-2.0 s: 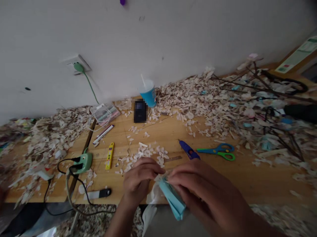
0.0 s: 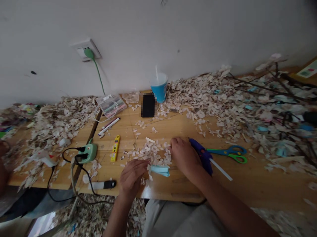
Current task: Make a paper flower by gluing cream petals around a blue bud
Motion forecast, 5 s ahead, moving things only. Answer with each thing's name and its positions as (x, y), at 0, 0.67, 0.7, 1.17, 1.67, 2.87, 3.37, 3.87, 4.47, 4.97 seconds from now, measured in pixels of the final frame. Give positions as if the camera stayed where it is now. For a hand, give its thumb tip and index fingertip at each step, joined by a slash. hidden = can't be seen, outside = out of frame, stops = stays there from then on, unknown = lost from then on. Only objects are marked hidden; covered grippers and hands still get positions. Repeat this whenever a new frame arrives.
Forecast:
paper flower with blue bud and cream petals: (157, 170) (152, 154) (154, 154) (172, 156) (169, 160) (196, 193) (194, 198) (196, 198) (192, 197) (193, 199)
cream paper petal: hidden (172, 154) (173, 155) (183, 165) (222, 181) (199, 177) (194, 180) (193, 179) hidden hidden
left hand: (144, 169)/(149, 170) (151, 160)/(148, 160) (154, 160)/(150, 161) (169, 165)/(169, 165) (169, 162)/(167, 163) (184, 180)/(192, 174) (181, 181)/(190, 176) (183, 180)/(192, 176) (179, 181)/(187, 176) (181, 184)/(188, 179)
right hand: (173, 146)/(172, 146) (175, 156)/(173, 155) (175, 157)/(173, 156) (192, 170)/(188, 168) (230, 185)/(222, 179) (210, 185)/(205, 181) (207, 188)/(199, 183) (205, 189)/(199, 184) (203, 190)/(197, 189) (202, 193)/(197, 182)

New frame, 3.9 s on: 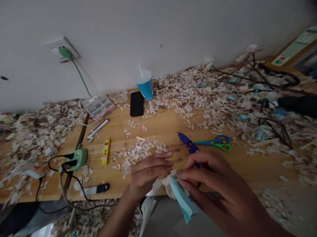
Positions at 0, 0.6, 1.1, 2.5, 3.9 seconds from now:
paper flower with blue bud and cream petals: (178, 192) (175, 192) (175, 194) (174, 184) (169, 174)
left hand: (166, 177)/(175, 172) (164, 177)/(171, 172) (165, 181)/(171, 175) (161, 171)/(169, 168) (156, 166)/(164, 160)
right hand: (186, 182)/(179, 179) (184, 184)/(179, 184) (184, 186)/(178, 177) (183, 176)/(175, 177) (192, 166)/(184, 161)

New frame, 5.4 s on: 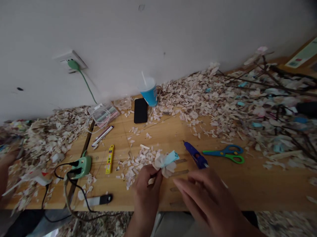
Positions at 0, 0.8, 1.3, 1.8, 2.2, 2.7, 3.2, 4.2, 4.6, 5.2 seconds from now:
paper flower with blue bud and cream petals: (167, 161) (166, 192) (180, 214) (183, 218) (188, 220) (189, 219) (188, 216) (191, 211) (189, 208) (191, 206)
left hand: (160, 172)/(161, 172) (167, 178)/(165, 178) (176, 190)/(172, 189) (174, 192)/(173, 191) (180, 196)/(179, 194) (183, 198)/(181, 192) (179, 196)/(179, 191) (178, 192)/(182, 187) (172, 191)/(177, 184) (173, 191)/(177, 184)
right hand: (192, 189)/(178, 182) (208, 212)/(202, 201) (201, 209)/(197, 209) (196, 208)/(198, 214) (199, 211)/(197, 213) (197, 207)/(197, 213) (195, 205)/(195, 211) (201, 205)/(198, 212) (197, 204)/(191, 197) (193, 194)/(185, 189)

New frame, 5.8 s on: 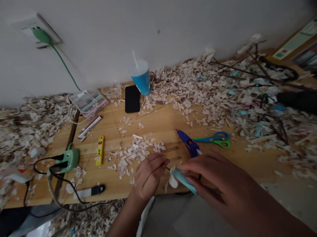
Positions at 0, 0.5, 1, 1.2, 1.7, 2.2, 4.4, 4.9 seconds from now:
paper flower with blue bud and cream petals: (180, 178) (182, 182) (184, 179) (173, 178) (171, 170) (167, 161) (151, 150) (160, 153)
dark blue hot glue gun: (189, 143) (189, 143) (189, 143) (189, 143) (189, 143) (189, 143) (197, 158) (196, 189)
left hand: (163, 170)/(168, 164) (166, 171)/(170, 166) (166, 167)/(171, 166) (170, 167)/(166, 170) (173, 161)/(171, 165) (169, 161)/(164, 165) (140, 159)/(145, 157) (145, 159)/(152, 157)
right hand: (190, 175)/(183, 173) (186, 179)/(184, 182) (198, 173)/(192, 171) (210, 169)/(202, 164) (196, 172)/(188, 167) (188, 167)/(180, 169) (188, 163)/(184, 157) (194, 193)/(185, 181)

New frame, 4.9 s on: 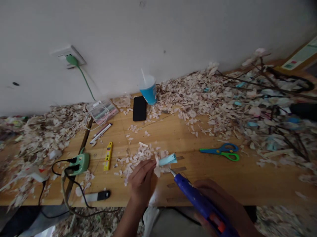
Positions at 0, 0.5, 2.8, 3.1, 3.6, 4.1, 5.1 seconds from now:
paper flower with blue bud and cream petals: (165, 161) (172, 164) (168, 163) (160, 158) (130, 151) (111, 165) (118, 135)
dark blue hot glue gun: (201, 201) (200, 204) (196, 205) (204, 203) (192, 155) stops
left hand: (150, 166)/(156, 164) (156, 170)/(161, 169) (151, 167)/(159, 164) (145, 165)/(151, 161) (128, 162)/(127, 159) (113, 168)/(112, 169) (114, 142)/(113, 141)
right hand: (199, 207)/(189, 193) (200, 207)/(189, 193) (196, 206)/(190, 206) (197, 199)/(190, 191) (193, 168)/(200, 158) (158, 175)/(155, 174) (159, 160)/(163, 162)

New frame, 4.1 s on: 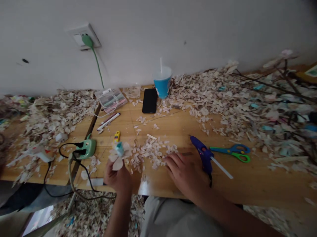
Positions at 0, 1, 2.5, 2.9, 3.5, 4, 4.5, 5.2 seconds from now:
paper flower with blue bud and cream petals: (119, 151) (128, 123) (164, 128) (161, 133) (154, 139) (166, 148) (145, 141) (171, 158)
cream paper petal: hidden hidden (171, 158) (168, 164) (173, 172) (174, 173) (233, 180) (188, 181)
left hand: (121, 155)/(120, 156) (124, 129)/(123, 128) (158, 138)/(158, 139) (161, 144)/(160, 146) (152, 144)/(152, 149) (165, 155)/(163, 159) (147, 152)/(148, 154) (172, 169)/(176, 168)
right hand: (167, 166)/(163, 165) (168, 152)/(172, 154) (169, 155)/(171, 158) (168, 164)/(169, 163) (179, 174)/(174, 168) (178, 175)/(175, 176) (245, 184)/(240, 172) (199, 182)/(192, 183)

